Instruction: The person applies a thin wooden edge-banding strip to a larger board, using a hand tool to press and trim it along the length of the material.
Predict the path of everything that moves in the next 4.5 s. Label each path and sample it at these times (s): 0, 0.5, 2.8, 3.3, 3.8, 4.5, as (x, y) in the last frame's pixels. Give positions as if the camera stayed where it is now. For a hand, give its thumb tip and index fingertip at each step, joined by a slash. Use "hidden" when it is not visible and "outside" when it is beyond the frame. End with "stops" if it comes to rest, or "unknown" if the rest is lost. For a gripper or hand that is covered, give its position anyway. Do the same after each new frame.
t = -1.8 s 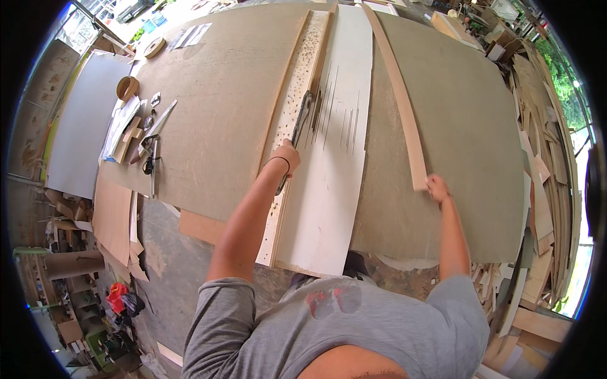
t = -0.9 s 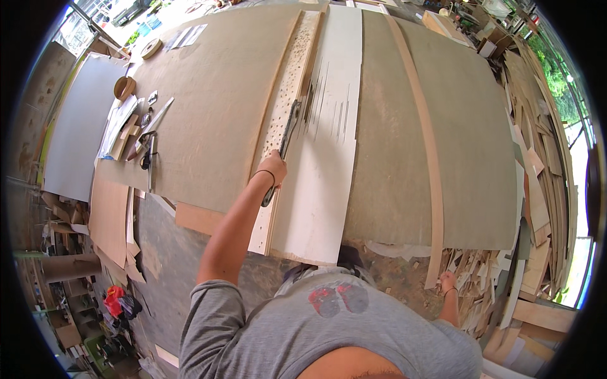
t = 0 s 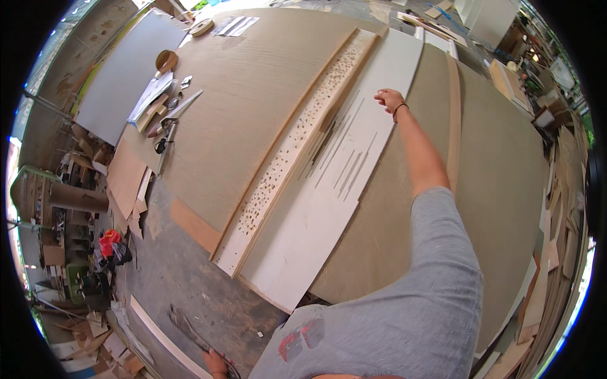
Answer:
large black metal shears: (201, 343) hidden (190, 352) (163, 317) (145, 295) (278, 370)
wide wood veneer strip: (454, 147) (454, 147) (454, 147) (454, 147) (447, 211) (374, 264)
narrow wood veneer strip: (355, 76) (366, 70) (233, 156) (248, 151) stops
left hand: (211, 349)/(210, 348) (235, 343)/(236, 343) (198, 343)/(202, 346) (167, 316)/(171, 318) (158, 297)/(161, 295) outside/(290, 376)
right hand: (379, 93)/(376, 92) (357, 83)/(359, 85) (170, 266)/(169, 263) (328, 279)/(336, 268) (400, 323)/(409, 322) (318, 368)/(320, 366)

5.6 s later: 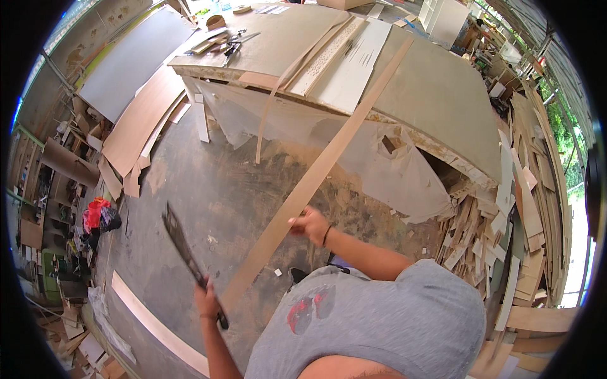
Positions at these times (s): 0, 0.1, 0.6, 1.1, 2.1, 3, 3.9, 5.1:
large black metal shears: (194, 267) (213, 239) (218, 283) (198, 316) (261, 186) (265, 177) (251, 147) (326, 55)
wide wood veneer strip: (318, 171) (317, 176) (309, 195) (303, 195) (331, 111) (318, 100) (316, 97) (318, 87)
left hand: (210, 283)/(205, 276) (231, 256)/(229, 246) (228, 308)/(227, 306) (207, 331)/(207, 333) (272, 209)/(268, 209) (264, 198)/(259, 199) (259, 163)/(256, 167) (329, 57)/(325, 57)
right hand: (291, 220)/(289, 215) (272, 249)/(269, 247) (334, 176)/(321, 178) (321, 162)/(314, 166) (349, 110)/(348, 110) (331, 94)/(338, 88) (333, 80)/(339, 77) (331, 81)/(337, 78)

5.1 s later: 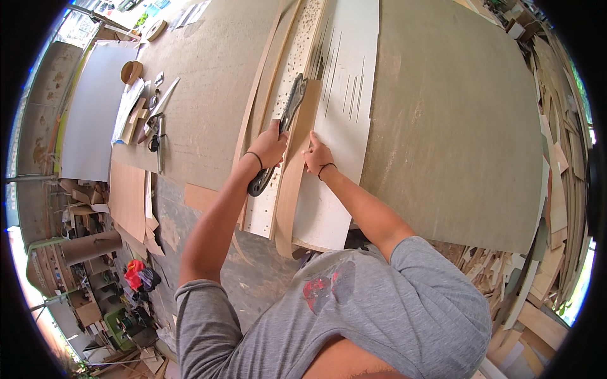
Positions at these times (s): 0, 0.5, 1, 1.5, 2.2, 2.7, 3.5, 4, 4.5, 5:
large black metal shears: (282, 128) (288, 125) (290, 123) (290, 115) (290, 109) (290, 107) (295, 105) (290, 105) (291, 104) (295, 103)
wide wood veneer strip: (287, 199) (288, 198) (287, 200) (287, 196) (288, 193) (288, 193) (291, 190) (289, 189) (290, 183) (295, 174)
left hand: (286, 135)/(280, 129) (292, 132)/(283, 131) (290, 130)/(280, 128) (286, 135)/(282, 119) (289, 126)/(283, 115) (287, 124)/(285, 123) (293, 117)/(289, 110) (290, 117)/(284, 113) (290, 119)/(286, 111) (292, 121)/(288, 127)
right hand: (305, 153)/(314, 133) (305, 156)/(316, 138) (303, 158)/(313, 141) (304, 150)/(313, 133) (306, 148)/(315, 132) (306, 143)/(314, 128) (303, 160)/(316, 141) (301, 157)/(314, 137) (302, 154)/(314, 136) (299, 178)/(313, 157)

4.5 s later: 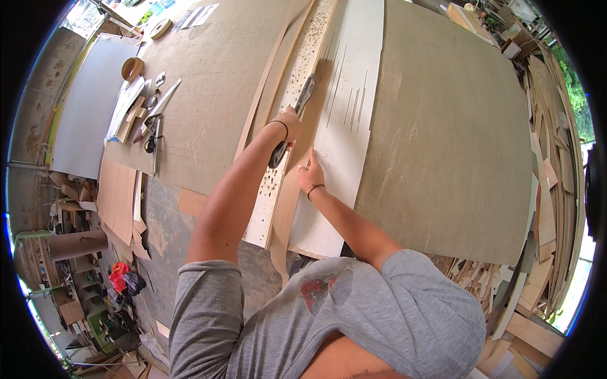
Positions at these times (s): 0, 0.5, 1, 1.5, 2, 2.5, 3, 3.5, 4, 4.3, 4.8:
wide wood veneer strip: (287, 193) (293, 185) (294, 176) (299, 171) (296, 169) (300, 160) (303, 156) (305, 152) (305, 146) (306, 146) (308, 140)
left hand: (293, 130)/(289, 122) (295, 132)/(290, 138) (296, 127)/(291, 118) (299, 130)/(294, 119) (295, 131)/(293, 136) (298, 128)/(294, 125) (297, 127)/(294, 118) (300, 126)/(295, 122) (297, 128)/(292, 119) stops
right hand: (301, 166)/(314, 148) (298, 189)/(312, 169) (303, 164)/(317, 146) (299, 189)/(313, 168) (295, 196)/(309, 173) (304, 166)/(316, 148) (297, 193)/(312, 172) (301, 176)/(316, 157) (301, 173)/(316, 155) (295, 190)/(311, 172) (303, 167)/(316, 152)

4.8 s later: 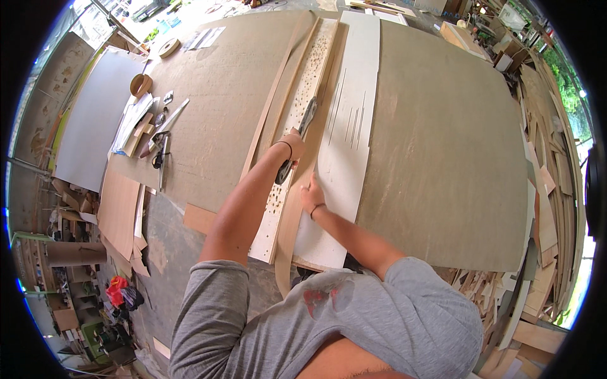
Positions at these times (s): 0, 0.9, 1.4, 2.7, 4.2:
wide wood veneer strip: (307, 161) (306, 163) (306, 178) (302, 199) (303, 185)
left hand: (296, 150)/(292, 139) (293, 148)/(292, 142) (302, 149)/(297, 141) (302, 156)/(298, 142) (306, 161)/(301, 150)
right hand: (303, 187)/(315, 173) (300, 190)/(313, 176) (305, 194)/(306, 201) (300, 213)/(299, 219) (305, 199)/(314, 184)

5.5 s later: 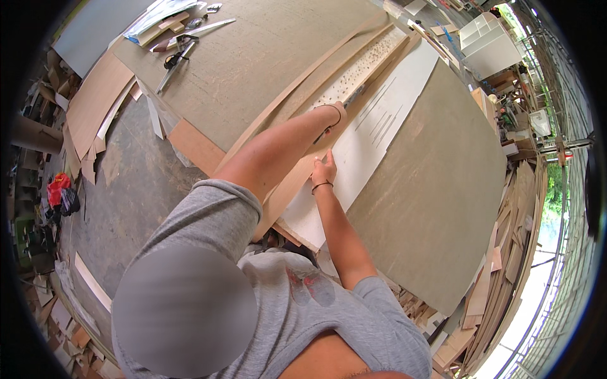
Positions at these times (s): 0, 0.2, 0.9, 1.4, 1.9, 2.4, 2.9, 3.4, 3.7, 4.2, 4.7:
large black metal shears: (340, 110) (342, 112) (339, 109) (329, 111) (322, 108) stops
wide wood veneer strip: (322, 148) (324, 151) (326, 140) (332, 130) (332, 125) (335, 126) (336, 123) (336, 120) (337, 119) stops
left hand: (332, 131)/(328, 120) (322, 135)/(323, 130) (329, 128)/(328, 113) (314, 126)/(312, 121) (312, 122)/(307, 119) (314, 123)/(309, 125) (311, 121)/(307, 119) (319, 117)/(320, 113) (323, 111)/(319, 117) (309, 119)/(304, 116) (313, 122)/(307, 122)
right hand: (315, 160)/(329, 150) (300, 182)/(315, 171) (305, 170)/(320, 164) (293, 180)/(308, 172) (295, 172)/(311, 163) (292, 177)/(308, 167) (299, 168)/(314, 161) (298, 165)/(311, 158) (290, 173)/(305, 164) (298, 166)/(310, 160) (290, 181)/(306, 170)

